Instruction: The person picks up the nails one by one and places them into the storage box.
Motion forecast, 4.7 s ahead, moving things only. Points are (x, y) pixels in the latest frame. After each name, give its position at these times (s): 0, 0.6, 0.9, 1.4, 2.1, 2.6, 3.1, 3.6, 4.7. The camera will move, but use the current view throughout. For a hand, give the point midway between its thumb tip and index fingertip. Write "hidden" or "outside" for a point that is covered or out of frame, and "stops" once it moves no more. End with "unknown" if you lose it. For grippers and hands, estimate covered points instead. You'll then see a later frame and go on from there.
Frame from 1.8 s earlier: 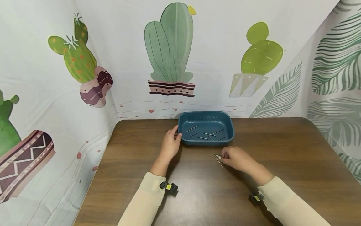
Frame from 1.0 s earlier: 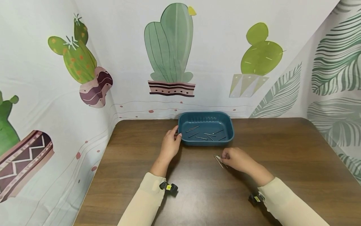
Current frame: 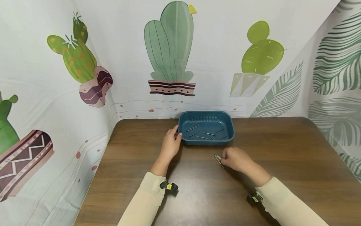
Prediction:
thin metal nail: (220, 158) (220, 158) (220, 158) (221, 154) (220, 144) (219, 139) (218, 135) (215, 131) (213, 124)
right hand: (225, 161) (225, 162) (225, 162) (225, 157) (223, 148) (223, 141) (221, 135) (218, 128) (216, 118)

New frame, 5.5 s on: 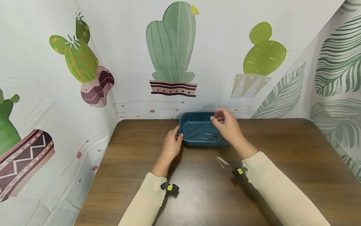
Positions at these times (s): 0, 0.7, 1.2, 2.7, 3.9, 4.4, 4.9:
right hand: (215, 115) (216, 112) (217, 114) (221, 126) (218, 148) (219, 160) (219, 161)

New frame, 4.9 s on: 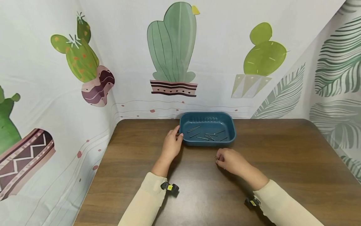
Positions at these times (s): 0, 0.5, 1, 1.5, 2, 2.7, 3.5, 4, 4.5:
thin metal nail: (219, 159) (217, 159) (216, 159) (216, 159) (217, 158) (217, 144) (219, 135) (220, 129) (219, 124)
right hand: (219, 161) (219, 161) (219, 161) (220, 162) (219, 159) (220, 146) (222, 136) (223, 129) (222, 123)

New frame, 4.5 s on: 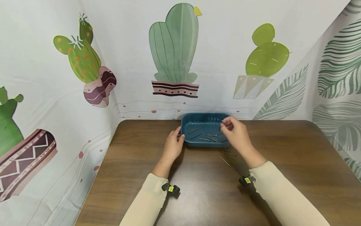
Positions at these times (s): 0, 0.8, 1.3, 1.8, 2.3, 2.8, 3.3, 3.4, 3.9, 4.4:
right hand: (224, 125) (225, 120) (225, 117) (225, 118) (225, 119) (226, 121) (227, 122) (227, 122) (231, 125) (232, 132)

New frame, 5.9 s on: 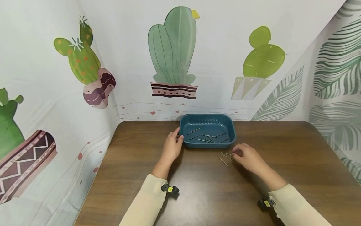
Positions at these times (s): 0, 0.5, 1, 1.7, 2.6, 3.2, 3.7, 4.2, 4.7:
thin metal nail: (227, 154) (228, 154) (228, 155) (228, 154) (229, 150) (229, 146) (230, 142) (230, 136) (227, 130)
right hand: (235, 154) (236, 158) (236, 158) (237, 158) (237, 153) (237, 146) (237, 141) (236, 134) (232, 128)

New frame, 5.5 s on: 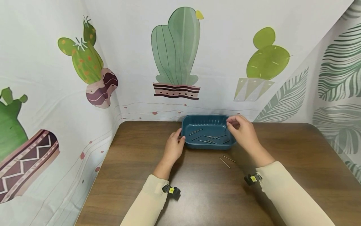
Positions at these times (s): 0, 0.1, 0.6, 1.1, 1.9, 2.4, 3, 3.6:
right hand: (229, 123) (229, 122) (227, 121) (226, 117) (227, 119) (228, 121) (230, 126) (232, 133)

